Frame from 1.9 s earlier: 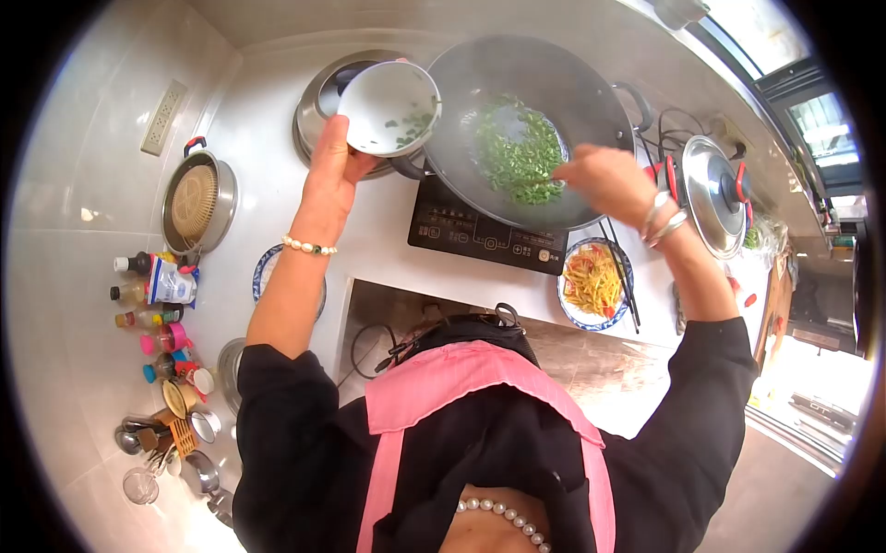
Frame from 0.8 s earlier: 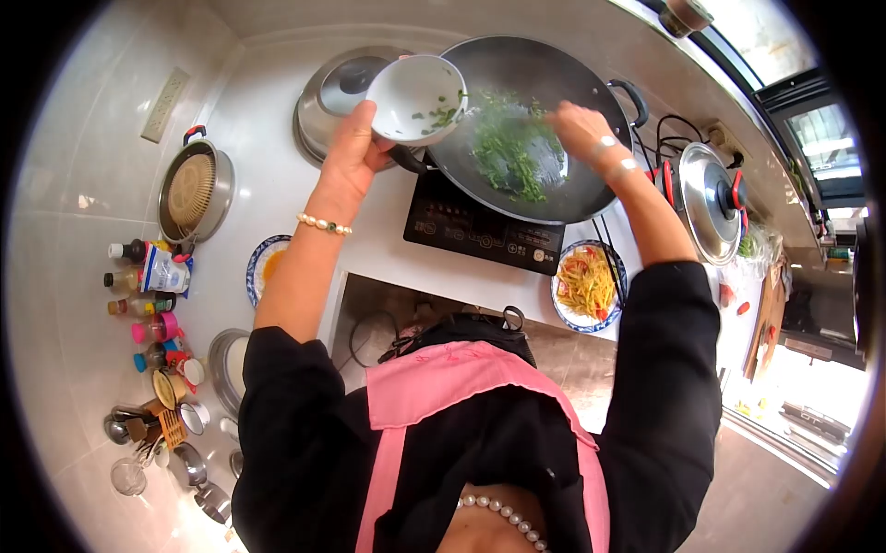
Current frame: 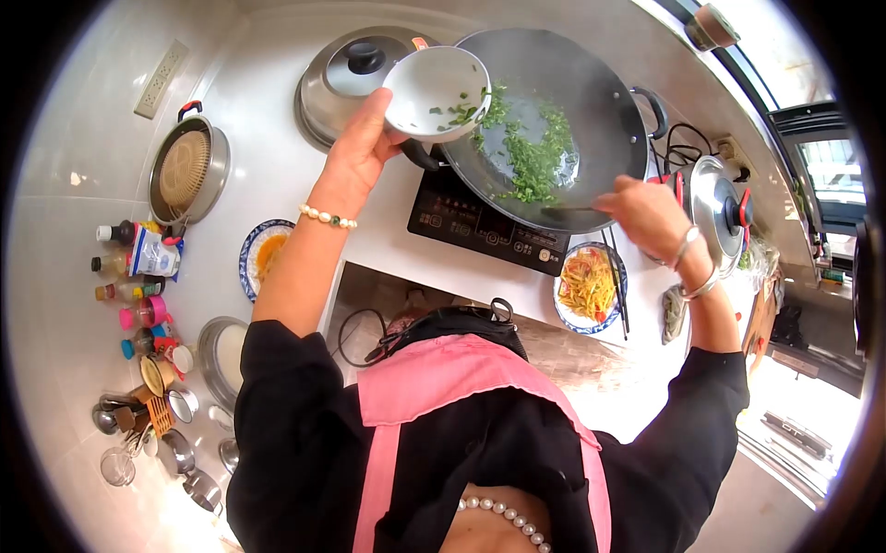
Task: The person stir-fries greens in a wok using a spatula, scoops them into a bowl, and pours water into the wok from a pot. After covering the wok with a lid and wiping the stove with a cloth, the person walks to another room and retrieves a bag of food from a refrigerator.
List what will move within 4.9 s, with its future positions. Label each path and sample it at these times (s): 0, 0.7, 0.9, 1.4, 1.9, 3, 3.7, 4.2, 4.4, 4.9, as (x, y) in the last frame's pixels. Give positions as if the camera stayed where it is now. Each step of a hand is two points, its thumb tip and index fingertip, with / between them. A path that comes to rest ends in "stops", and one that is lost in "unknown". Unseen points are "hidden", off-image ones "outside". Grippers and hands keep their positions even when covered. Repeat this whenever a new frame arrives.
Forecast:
small white bowl: (436, 94) (438, 96) (436, 93) (444, 102) (442, 108) (460, 119) (567, 69) (589, 76) (597, 74) (569, 74)
wooden spatula: (574, 210) (535, 154) (517, 74) (556, 138) (605, 197) (567, 202) stops
left hand: (388, 85)/(402, 90) (393, 80)/(409, 90) (391, 83)/(410, 91) (396, 84)/(415, 91) (395, 87)/(413, 94) (435, 98)/(424, 78) (555, 71)/(542, 47) (582, 86)/(581, 60) (592, 88)/(590, 60) (561, 68)/(554, 44)
right hand: (621, 208)/(597, 201) (569, 166)/(542, 156) (556, 97)/(531, 86) (596, 154)/(579, 141) (643, 196)/(616, 187) (584, 185)/(571, 174) (548, 103)/(543, 90) (569, 115)/(555, 106) (570, 101)/(563, 89) (607, 107)/(599, 100)

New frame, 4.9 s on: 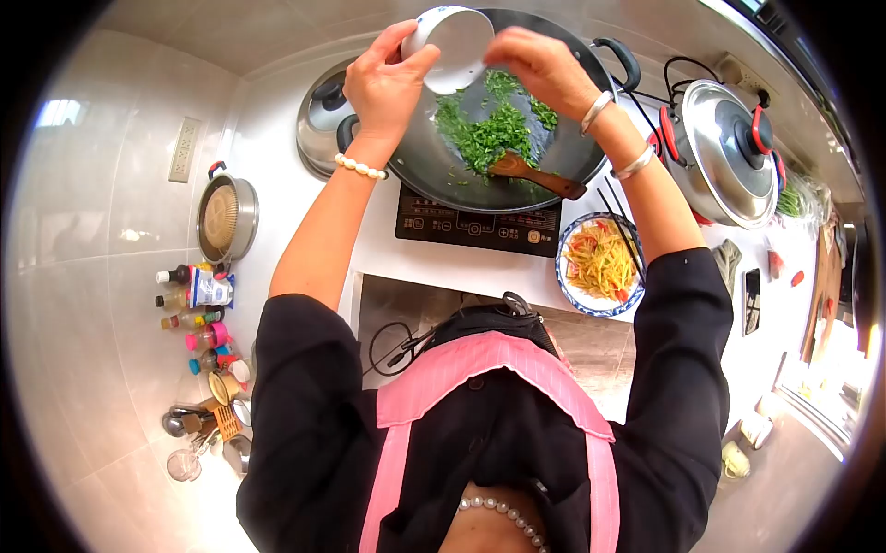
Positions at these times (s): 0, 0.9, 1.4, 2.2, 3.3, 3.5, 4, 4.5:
small white bowl: (450, 48) (427, 48) (332, 84) (376, 96) (347, 221) stops
left hand: (432, 48)/(416, 31) (393, 54)/(374, 45) (289, 117)/(284, 106) (335, 123)/(325, 117) (325, 223)/(324, 216) (329, 221)/(325, 214) (223, 376)/(222, 371) (259, 416)/(256, 414)
right hand: (512, 61)/(496, 57) (443, 88)/(454, 94) (497, 82)/(488, 86) (385, 170)/(372, 148) (463, 54)/(437, 53) (354, 84)/(348, 86) (189, 355)/(191, 356) (209, 389)/(211, 390)

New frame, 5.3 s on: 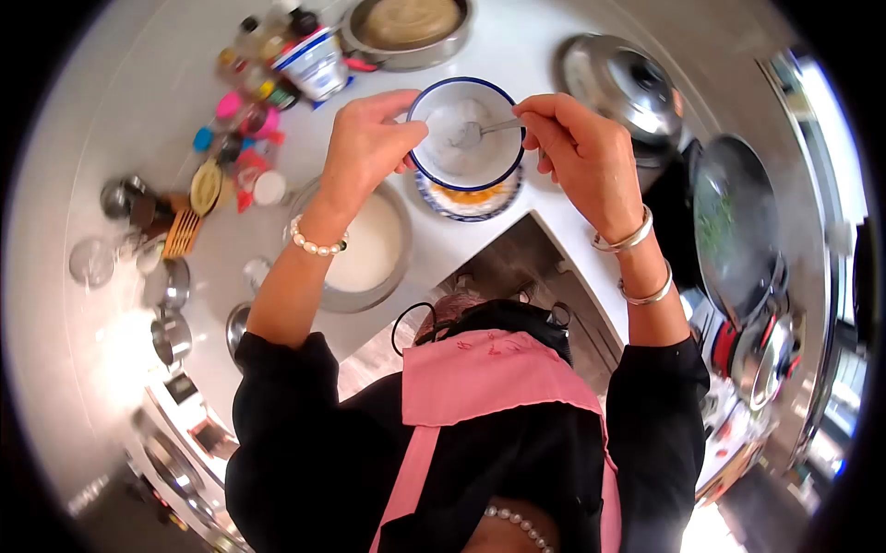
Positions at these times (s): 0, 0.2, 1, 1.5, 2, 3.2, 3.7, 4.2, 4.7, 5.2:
wooden spatula: (725, 304) (725, 304) (725, 304) (725, 304) (725, 304) hidden (715, 276) (736, 225) (712, 284) (723, 249)
blue-rimmed enamel salt bowl: (465, 134) (569, 150) (741, 243) (733, 219) (712, 199) hidden (234, 233) stops
small metal spoon: (491, 129) (556, 141) (713, 240) (760, 255) (769, 252) hidden hidden hidden hidden hidden
left hand: (418, 129)/(429, 108) (541, 129)/(551, 114) (757, 230)/(751, 216) (747, 206)/(746, 199) (727, 188)/(725, 177) (218, 258)/(213, 259) (202, 223)/(196, 212) (700, 154)/(695, 144) (697, 163)/(694, 162) (697, 162)/(692, 161)
right hand: (531, 121)/(522, 114) (641, 162)/(634, 154) (778, 305)/(780, 293) (799, 312)/(799, 301) (798, 292)/(797, 282) (724, 289)/(731, 294) (731, 297)/(721, 286) (745, 246)/(738, 239) (731, 289)/(725, 284) (736, 270)/(731, 266)

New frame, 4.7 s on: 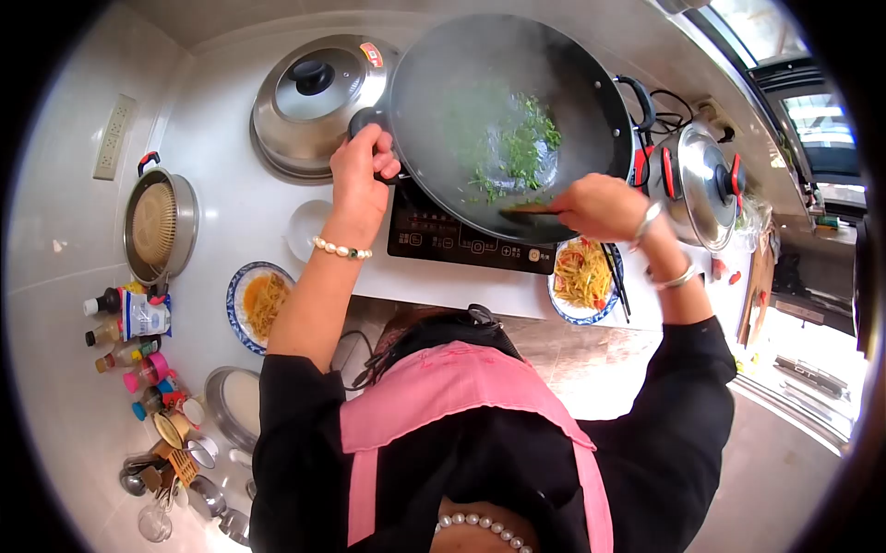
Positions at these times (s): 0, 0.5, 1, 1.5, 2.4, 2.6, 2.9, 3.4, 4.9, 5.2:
wooden spatula: (537, 210) (515, 159) (457, 151) (553, 202) (517, 173) (496, 125) (524, 145) (468, 145) (549, 181) (516, 116)
right hand: (562, 198)/(553, 195) (551, 172)/(543, 171) (490, 162)/(491, 158) (574, 190)/(567, 187) (542, 184)/(536, 180) (524, 144)/(522, 138) (558, 158)/(554, 155) (474, 155)/(475, 150) (573, 182)/(565, 178) (513, 115)/(508, 104)

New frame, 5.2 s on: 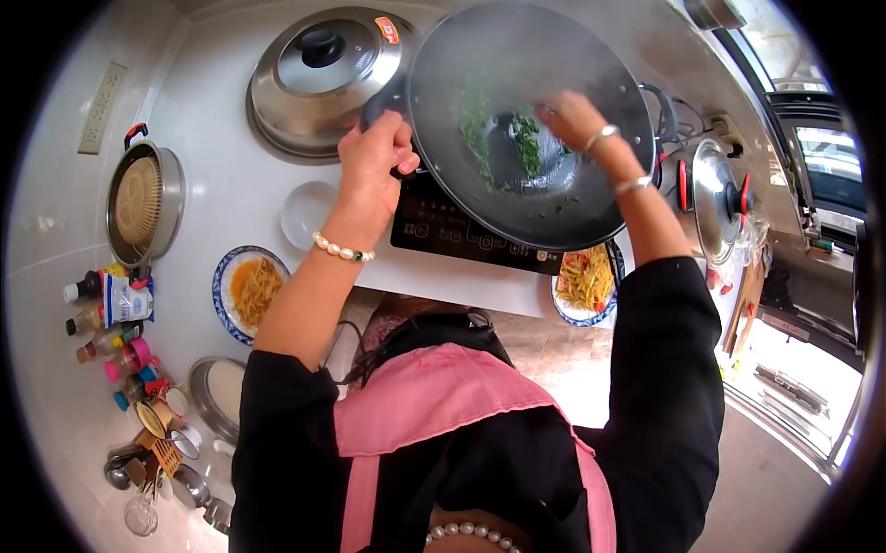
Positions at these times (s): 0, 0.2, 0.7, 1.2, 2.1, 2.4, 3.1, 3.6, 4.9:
wooden spatula: (540, 111) (494, 164) (531, 166) (530, 180) (530, 180) (537, 141) (525, 150) (559, 65) (540, 190)
left hand: (401, 118)/(389, 131) (401, 118)/(390, 130) (400, 122)/(388, 131) (402, 123)/(388, 134) (403, 104)/(399, 113) (405, 105)/(397, 112) (404, 105)/(388, 115) (403, 110)/(380, 119) (402, 107)/(382, 119)
right hand: (537, 108)/(531, 97) (515, 166)/(507, 168) (546, 172)/(538, 167) (571, 208)/(571, 195) (559, 197)/(568, 193) (551, 181)/(555, 165) (540, 156)/(525, 140) (575, 116)/(561, 94) (584, 211)/(575, 190)

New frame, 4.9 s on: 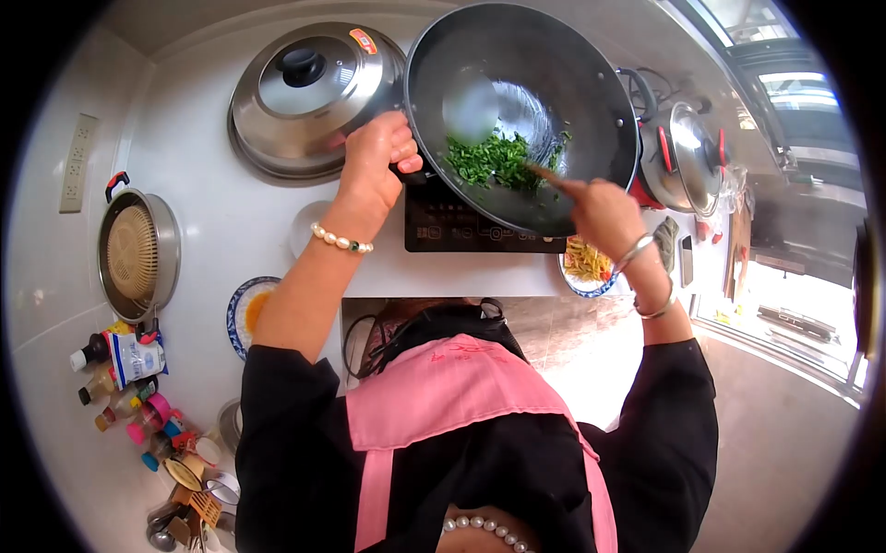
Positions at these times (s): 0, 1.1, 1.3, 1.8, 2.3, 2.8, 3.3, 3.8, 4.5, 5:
small white bowl: (307, 229) (307, 229) (307, 229) (307, 229) (307, 229) (307, 229) (307, 229) (307, 229) (364, 235) (514, 262)
wooden spatula: (547, 176) (518, 78) (510, 175) (534, 120) (523, 89) (606, 146) (593, 137) (554, 112) (533, 122) (521, 149)
left hand: (406, 115)/(389, 129) (405, 117)/(395, 128) (401, 114)/(396, 124) (399, 118)/(403, 129) (404, 120)/(405, 130) (402, 117)/(403, 131) (401, 119)/(404, 131) (299, 299)/(304, 298) (339, 272)/(317, 250) (458, 286)/(438, 263)
right hand: (585, 189)/(572, 171) (530, 116)/(526, 110) (543, 183)/(533, 175) (551, 128)/(547, 122) (539, 124)/(537, 112) (639, 162)/(629, 148) (617, 132)/(600, 129) (593, 101)/(575, 95) (552, 98)/(533, 94) (540, 125)/(518, 121)

